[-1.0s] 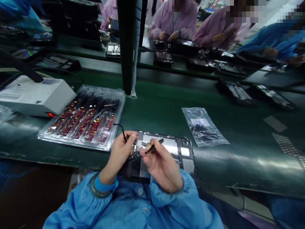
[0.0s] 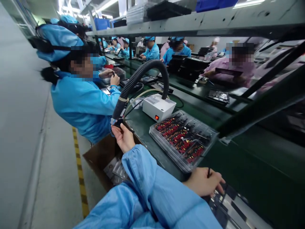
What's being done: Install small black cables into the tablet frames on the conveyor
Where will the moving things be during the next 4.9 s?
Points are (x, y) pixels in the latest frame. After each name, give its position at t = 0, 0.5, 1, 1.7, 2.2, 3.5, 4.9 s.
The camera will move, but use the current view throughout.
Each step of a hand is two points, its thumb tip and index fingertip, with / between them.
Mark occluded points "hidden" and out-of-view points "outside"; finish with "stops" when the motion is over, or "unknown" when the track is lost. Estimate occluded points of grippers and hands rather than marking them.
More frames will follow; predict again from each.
black tweezers: (119, 127) (120, 127) (253, 192) (282, 222) (284, 221) outside outside
small black cable: (209, 173) (209, 172) (222, 183) (256, 213) (256, 210) outside (251, 211)
right hand: (121, 124)/(118, 123) (121, 123)/(118, 124) (244, 181)/(237, 180) (279, 209)/(281, 213) (283, 210)/(280, 212) outside outside

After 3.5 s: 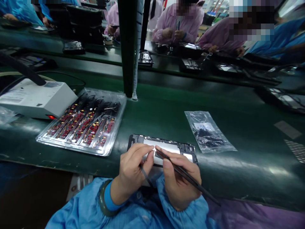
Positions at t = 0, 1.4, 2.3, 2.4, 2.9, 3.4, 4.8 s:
black tweezers: (185, 174) (178, 164) (180, 158) (176, 154) (169, 152) (191, 137) (178, 161)
small black cable: (144, 173) (132, 167) (130, 156) (130, 159) (131, 159) (141, 154) (164, 149)
left hand: (151, 153)/(155, 149) (150, 153)/(154, 152) (149, 151)/(152, 150) (148, 152)/(152, 150) (149, 155)/(154, 152) (155, 159)/(151, 156) (162, 159)/(163, 156)
right hand: (161, 161)/(171, 159) (167, 163)/(172, 157) (174, 155)/(174, 152) (172, 153)/(171, 150) (169, 150)/(165, 150) (176, 135)/(178, 135) (171, 156)/(167, 156)

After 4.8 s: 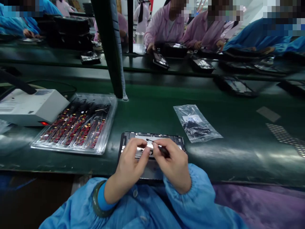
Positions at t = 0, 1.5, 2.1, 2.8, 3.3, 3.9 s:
black tweezers: (161, 149) (187, 147) (155, 147) (164, 154) (164, 152) (171, 153)
small black cable: (149, 141) hidden (154, 134) (158, 137) (160, 136) (162, 136)
left hand: (147, 149)/(149, 147) (112, 138)/(117, 130) (149, 142)/(148, 143) (148, 144)/(155, 139) stops
right hand: (155, 146)/(152, 146) (177, 144)/(171, 138) (163, 142)/(156, 137) (171, 146)/(163, 142) (169, 145)/(163, 141) (180, 147)/(173, 142)

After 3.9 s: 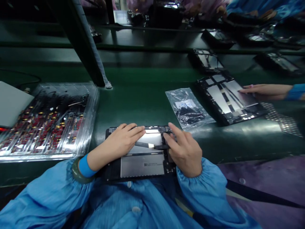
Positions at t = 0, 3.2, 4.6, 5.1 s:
open black tablet frame: (142, 153) (156, 96) (113, 64) (113, 64)
open black tablet frame: (230, 98) (230, 98) (247, 113) (170, 113)
black tweezers: (161, 147) hidden outside (213, 147)
left hand: (135, 138)/(145, 133) (109, 111)/(91, 95) (127, 117)/(124, 113) (146, 136)/(144, 127)
right hand: (171, 139)/(163, 134) (185, 91)/(187, 102) (289, 118)/outside (194, 143)/(189, 144)

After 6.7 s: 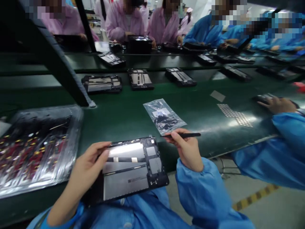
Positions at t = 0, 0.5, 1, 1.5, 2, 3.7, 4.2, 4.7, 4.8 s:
open black tablet frame: (125, 170) (115, 177) stops
black tweezers: (185, 135) (132, 149) (123, 154) (132, 145) (142, 135) (129, 161) outside (68, 176) (110, 149)
small black cable: hidden hidden hidden hidden hidden (99, 148) (95, 153) (90, 158) (89, 159)
left hand: (108, 151)/(109, 145) (126, 166)/(118, 170) (124, 163)/(116, 168) (106, 157)/(102, 155) (37, 147)/(37, 148) (102, 154)/(109, 161) (106, 151)/(111, 156) (85, 157)/(99, 162) (84, 163)/(103, 162)
right hand: (171, 132)/(172, 133) (124, 147)/(128, 147) (122, 147)/(125, 147) (131, 140)/(134, 139) (132, 134)/(137, 134) (110, 157)/(105, 158) outside (44, 185)/(58, 169) (92, 154)/(106, 143)

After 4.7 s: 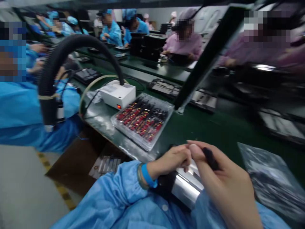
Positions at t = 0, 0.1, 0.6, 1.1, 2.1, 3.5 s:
black tweezers: (209, 157) (231, 162) (222, 179) (228, 184) (220, 182) (224, 193)
small black cable: (196, 151) (196, 151) (208, 157) (205, 158) (213, 163) (219, 170)
left hand: (191, 148)/(193, 159) (200, 153)/(203, 164) (201, 154)/(200, 153) (198, 157)/(198, 161) (203, 167)/(206, 163) (196, 165)/(209, 169)
right hand: (190, 148)/(187, 143) (215, 153)/(213, 151) (215, 168)/(208, 163) (213, 170)/(209, 174) (231, 184)/(219, 169) (236, 189)/(224, 178)

